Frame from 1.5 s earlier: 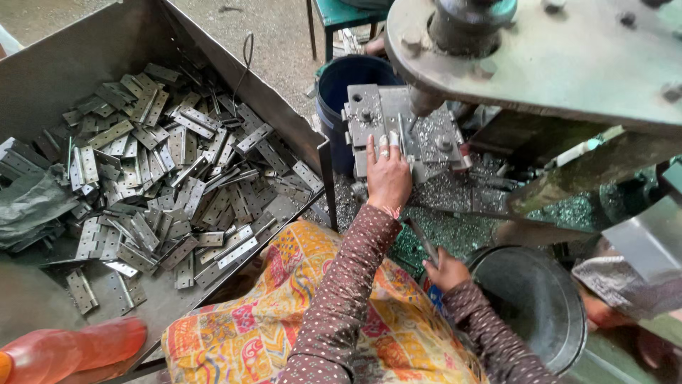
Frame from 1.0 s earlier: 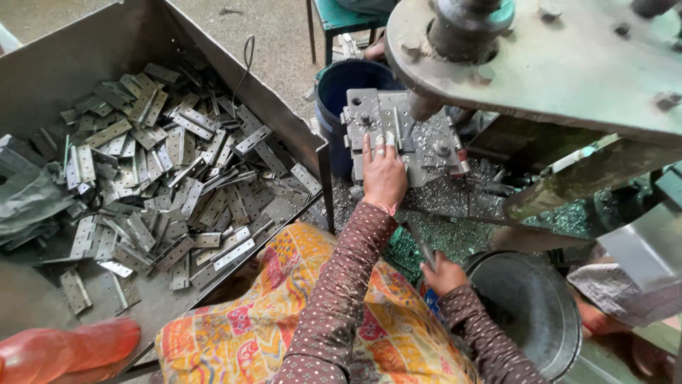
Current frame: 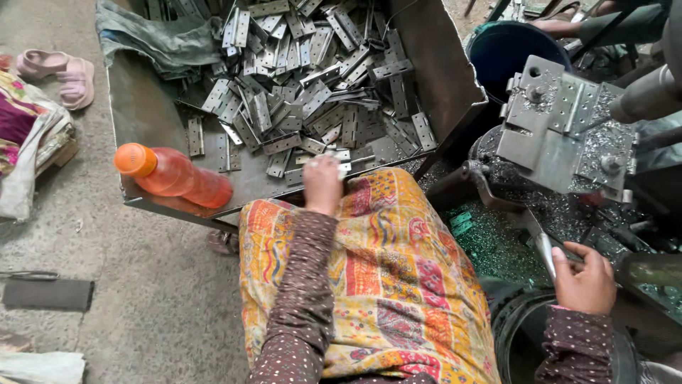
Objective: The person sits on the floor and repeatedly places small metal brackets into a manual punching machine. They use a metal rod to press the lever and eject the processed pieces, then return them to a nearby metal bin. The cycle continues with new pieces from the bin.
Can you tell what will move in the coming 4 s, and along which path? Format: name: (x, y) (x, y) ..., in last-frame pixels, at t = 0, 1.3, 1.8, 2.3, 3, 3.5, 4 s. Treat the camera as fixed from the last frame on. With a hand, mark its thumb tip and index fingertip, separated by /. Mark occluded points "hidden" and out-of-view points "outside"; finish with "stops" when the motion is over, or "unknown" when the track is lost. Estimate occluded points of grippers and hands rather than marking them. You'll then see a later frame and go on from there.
metal lever handle: (534, 227) (534, 231) (537, 240) (504, 241) stops
steel hinge with holes: (332, 163) (495, 131) (555, 171) (561, 145) (561, 135) (564, 124) (569, 108)
left hand: (340, 171)/(340, 156) (477, 154)/(483, 144) (548, 206)/(541, 178) (555, 172)/(547, 156) (544, 171)/(539, 162) (545, 163)/(536, 162) (552, 145)/(538, 147)
right hand: (555, 249)/(568, 248) (550, 254)/(558, 250) (548, 255)/(554, 248) (499, 265)/(513, 266) stops

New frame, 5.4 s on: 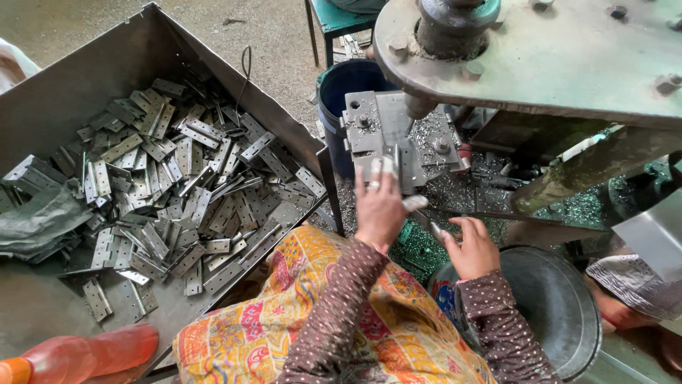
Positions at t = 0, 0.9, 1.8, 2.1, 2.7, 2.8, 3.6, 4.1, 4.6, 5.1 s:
metal lever handle: (424, 221) (428, 221) (425, 230) (426, 236) (425, 236) (426, 238) (418, 216) (416, 217) (414, 220) (420, 221)
steel hinge with holes: (397, 164) (401, 146) (399, 137) (397, 128) (392, 112) stops
brass-tinted hinge with holes: (226, 254) (226, 254) (226, 254) (226, 254) (226, 254) (226, 254) (226, 254) (221, 250) (212, 238) (367, 156)
left hand: (414, 194)/(391, 166) (401, 171)/(394, 152) (400, 171)/(397, 164) (398, 160)/(394, 151) (405, 163)/(399, 151) (402, 177)/(398, 162) (216, 269)/(197, 255) (212, 252)/(211, 233) (206, 244)/(206, 238) (365, 187)/(373, 183)
right hand: (444, 232)/(453, 219) (433, 253)/(451, 245) (430, 257)/(444, 253) (431, 260)/(445, 258) (429, 259)/(442, 255) (428, 262)/(443, 257) (450, 227)/(460, 223) (444, 231)/(453, 227) (440, 232)/(447, 227) (444, 236)/(447, 229)

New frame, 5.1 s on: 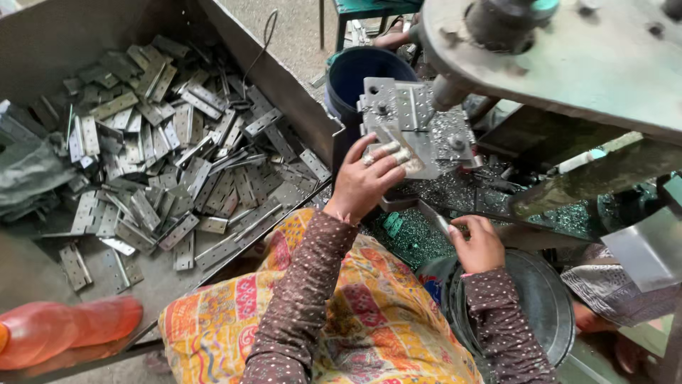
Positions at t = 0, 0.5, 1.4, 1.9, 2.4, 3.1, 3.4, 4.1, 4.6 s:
metal lever handle: (430, 214) (435, 218) (425, 235) (424, 238) (423, 231) (426, 226) (424, 230) (438, 220) (434, 218)
brass-tinted hinge with holes: (390, 144) (413, 163) (414, 141) (413, 136) (410, 118) (404, 111) (407, 108) (420, 171) (390, 141)
left hand: (391, 173)/(399, 170) (409, 185)/(408, 164) (419, 168)/(414, 155) (416, 157)/(411, 148) (414, 143)/(406, 137) (411, 141)/(403, 151) (410, 140)/(405, 147) (418, 192)/(417, 174) (418, 161)/(419, 146)
right hand: (453, 230)/(456, 224) (450, 231)/(456, 225) (423, 253)/(438, 252) (425, 257)/(438, 257) (427, 253)/(438, 253) (427, 249)/(445, 249) (426, 252)/(439, 256) (450, 224)/(460, 216) (450, 223)/(458, 214)

